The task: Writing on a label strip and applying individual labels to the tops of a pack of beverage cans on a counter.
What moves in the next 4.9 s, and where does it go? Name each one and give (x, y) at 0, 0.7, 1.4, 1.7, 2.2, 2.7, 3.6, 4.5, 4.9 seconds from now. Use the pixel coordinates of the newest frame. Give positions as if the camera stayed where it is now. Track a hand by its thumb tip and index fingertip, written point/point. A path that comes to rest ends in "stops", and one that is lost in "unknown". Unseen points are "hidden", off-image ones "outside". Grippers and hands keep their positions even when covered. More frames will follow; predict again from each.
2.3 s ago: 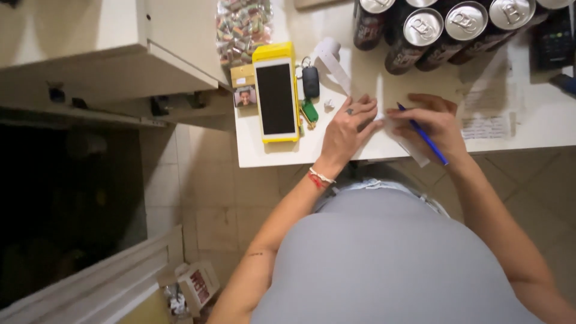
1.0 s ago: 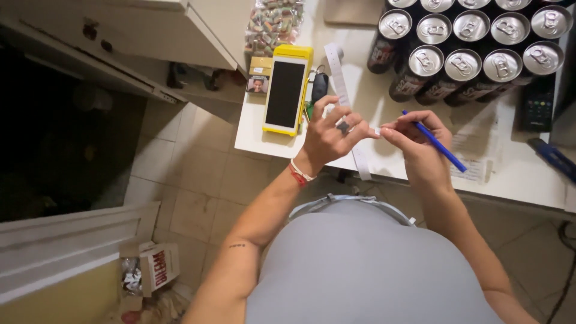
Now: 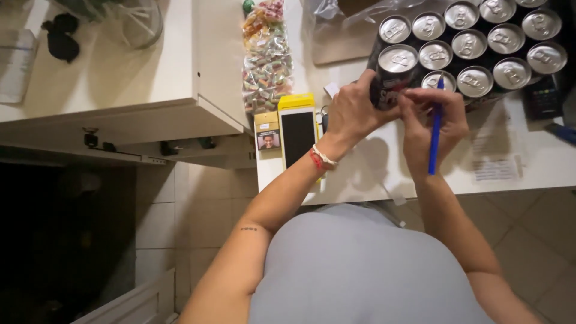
blue ballpoint pen: (436, 126) (447, 106) (464, 122) (443, 130) (471, 172) (460, 180) (503, 150) (433, 170) (372, 150)
white label strip: (371, 162) (371, 162) (371, 162) (371, 162) (371, 162) (371, 162) (371, 162) (371, 162) (360, 133)
black drink can: hidden hidden hidden hidden outside outside (465, 68) (402, 99) (398, 96)
left hand: (409, 108)/(378, 86) (401, 116)/(381, 88) (369, 92)/(372, 71) (365, 92)/(369, 63) outside outside (418, 40)/(477, 36) (394, 116)/(429, 71) (365, 107)/(360, 103)
right hand: (395, 90)/(414, 94) (392, 87)/(441, 74) (441, 86)/(455, 89) (423, 97)/(433, 100) (450, 131)/(462, 136) (444, 145)/(453, 148) (524, 147)/(492, 108) (412, 145)/(418, 142) (360, 153)/(371, 133)

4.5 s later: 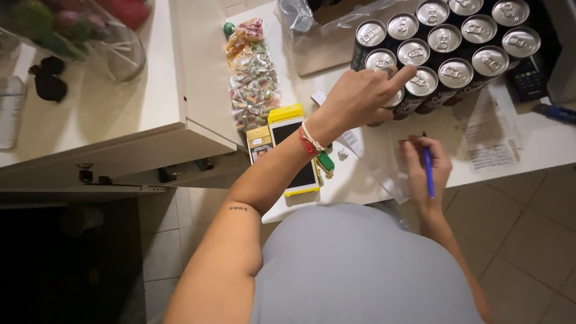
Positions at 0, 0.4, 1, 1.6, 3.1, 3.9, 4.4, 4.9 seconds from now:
blue ballpoint pen: (428, 166) (366, 153) (359, 164) (364, 169) (398, 148) (400, 133) (382, 168) (378, 161)
white label strip: (360, 151) (352, 138) (348, 140) (349, 143) stops
small white sticker label: hidden hidden (354, 145) (356, 146) (381, 127) hidden hidden hidden
left hand: (383, 116)/(409, 69) (352, 111)/(346, 108) (350, 148)/(347, 140) (352, 140)/(349, 139) (376, 133)/(377, 119) (385, 110)/(385, 85) (385, 109)/(386, 88) (385, 110)/(388, 90)
right hand: (404, 143)/(410, 139) (354, 157)/(362, 136) (352, 152)/(360, 143) (352, 154)/(364, 147) (383, 127)/(400, 135) (397, 110)/(407, 121) (372, 148)/(382, 152) (364, 148)/(379, 138)

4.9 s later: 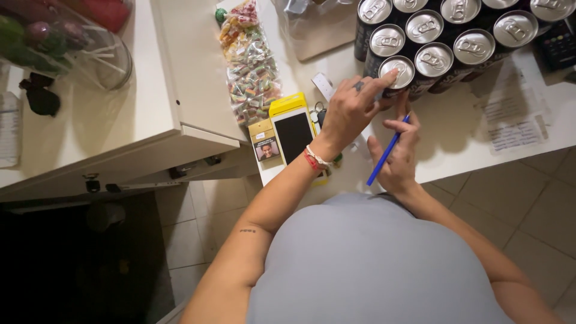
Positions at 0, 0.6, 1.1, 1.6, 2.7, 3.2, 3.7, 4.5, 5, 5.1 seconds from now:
blue ballpoint pen: (388, 151) (443, 149) (438, 145) (435, 146) (433, 145) (434, 146) (482, 148) (506, 140) (477, 136) (474, 136)
black drink can: hidden hidden hidden hidden outside outside (371, 12) (425, 139) (433, 143) (433, 138)
black drink can: hidden hidden hidden hidden hidden hidden outside (490, 134) (479, 119) (478, 120)
left hand: (394, 96)/(396, 74) outside outside outside outside outside (459, 31)/outside (437, 148)/(490, 99) (420, 149)/(462, 115) (425, 149)/(455, 107)
right hand: (373, 138)/(388, 126) (436, 130)/(451, 123) (430, 128)/(440, 119) (427, 130)/(437, 121) (426, 128)/(435, 120) (428, 131)/(436, 123) (469, 116)/(488, 93) (468, 146)/(493, 106) (443, 143)/(476, 104) (442, 145)/(477, 107)

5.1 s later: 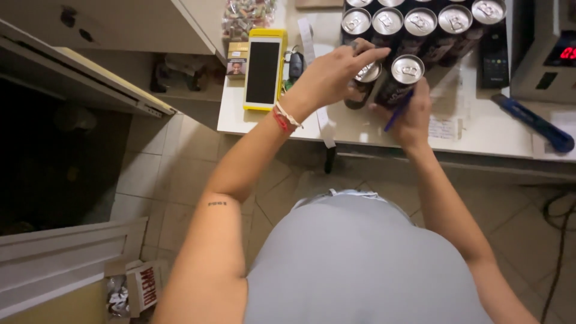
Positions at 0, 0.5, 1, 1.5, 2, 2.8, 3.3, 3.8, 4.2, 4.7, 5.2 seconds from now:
blue ballpoint pen: (400, 106) (397, 105) (444, 104) (421, 88) stops
white label strip: (320, 110) (320, 110) (320, 110) (319, 84) (303, 79) (275, 55) (275, 55) (275, 55) (275, 55) (275, 55) (284, 46)
black drink can: (363, 83) (360, 74) (357, 69) stops
small white sticker label: hidden hidden hidden hidden (313, 88) (315, 98) (320, 103) (349, 85) hidden hidden hidden
left hand: (355, 93)/(383, 54) (363, 84)/(369, 43) (310, 90)/(301, 78) (322, 83)/(319, 67) (309, 90)/(308, 79) (305, 90)/(296, 87) (308, 91)/(300, 93) (337, 89)/(333, 58) (350, 76)/(352, 47) (335, 69)/(335, 37) (290, 59)/(294, 52)
right hand: (373, 104)/(408, 76) (377, 100)/(408, 71) (464, 107)/(459, 82) (336, 117)/(338, 99) (311, 103)/(311, 95) (329, 96)/(325, 96) (331, 109)/(331, 110) (352, 85)/(353, 87) (353, 79)/(353, 84) (344, 87)/(349, 97) (300, 71)/(317, 44)

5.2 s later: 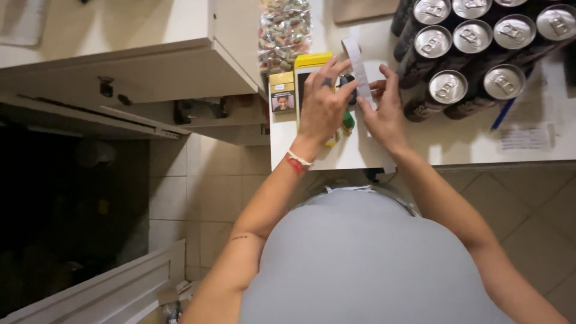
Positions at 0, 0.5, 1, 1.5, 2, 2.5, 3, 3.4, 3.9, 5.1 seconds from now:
blue ballpoint pen: (506, 108) (506, 108) (506, 108) (506, 108) (506, 108) (506, 108) (506, 108) (506, 108) (506, 108) (537, 109)
white label strip: (364, 90) (369, 107) (365, 115) (366, 115) (373, 101) stops
small white sticker label: hidden hidden hidden (366, 108) (369, 100) (423, 135) (465, 148) hidden hidden hidden
left hand: (353, 90)/(357, 83) (363, 96)/(362, 92) (366, 104)/(362, 100) (366, 106)/(362, 102) (366, 100)/(361, 96) (420, 133)/(420, 128) (464, 148)/(465, 143) (464, 97)/(501, 81) (472, 88)/(504, 77) (444, 115)/(432, 75)
right hand: (360, 99)/(380, 67) (364, 103)/(377, 79) (365, 115)/(375, 83) (368, 118)/(376, 83) (370, 122)/(379, 90) (426, 125)/(417, 130) (462, 146)/(465, 147) (493, 115)/(496, 121) (486, 103)/(496, 114) (524, 119)/(529, 96)

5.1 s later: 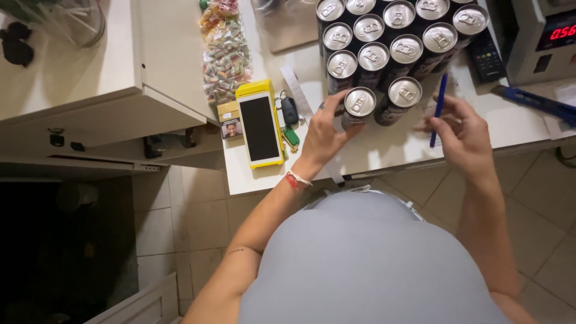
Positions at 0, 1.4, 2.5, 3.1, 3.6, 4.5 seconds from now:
blue ballpoint pen: (438, 110) (503, 36) (485, 100) stops
black drink can: (356, 109) (443, 68) (436, 61) stops
black drink can: (399, 100) (480, 55) (475, 48) stops
black drink can: hidden hidden hidden outside outside (299, 70)
left hand: (365, 125)/(347, 91) (420, 79)/(447, 50) outside outside outside (302, 95)/(289, 60)
right hand: (431, 120)/(432, 100) (459, 85)/(489, 41) (519, 71)/(518, 58) outside outside (383, 18)/outside

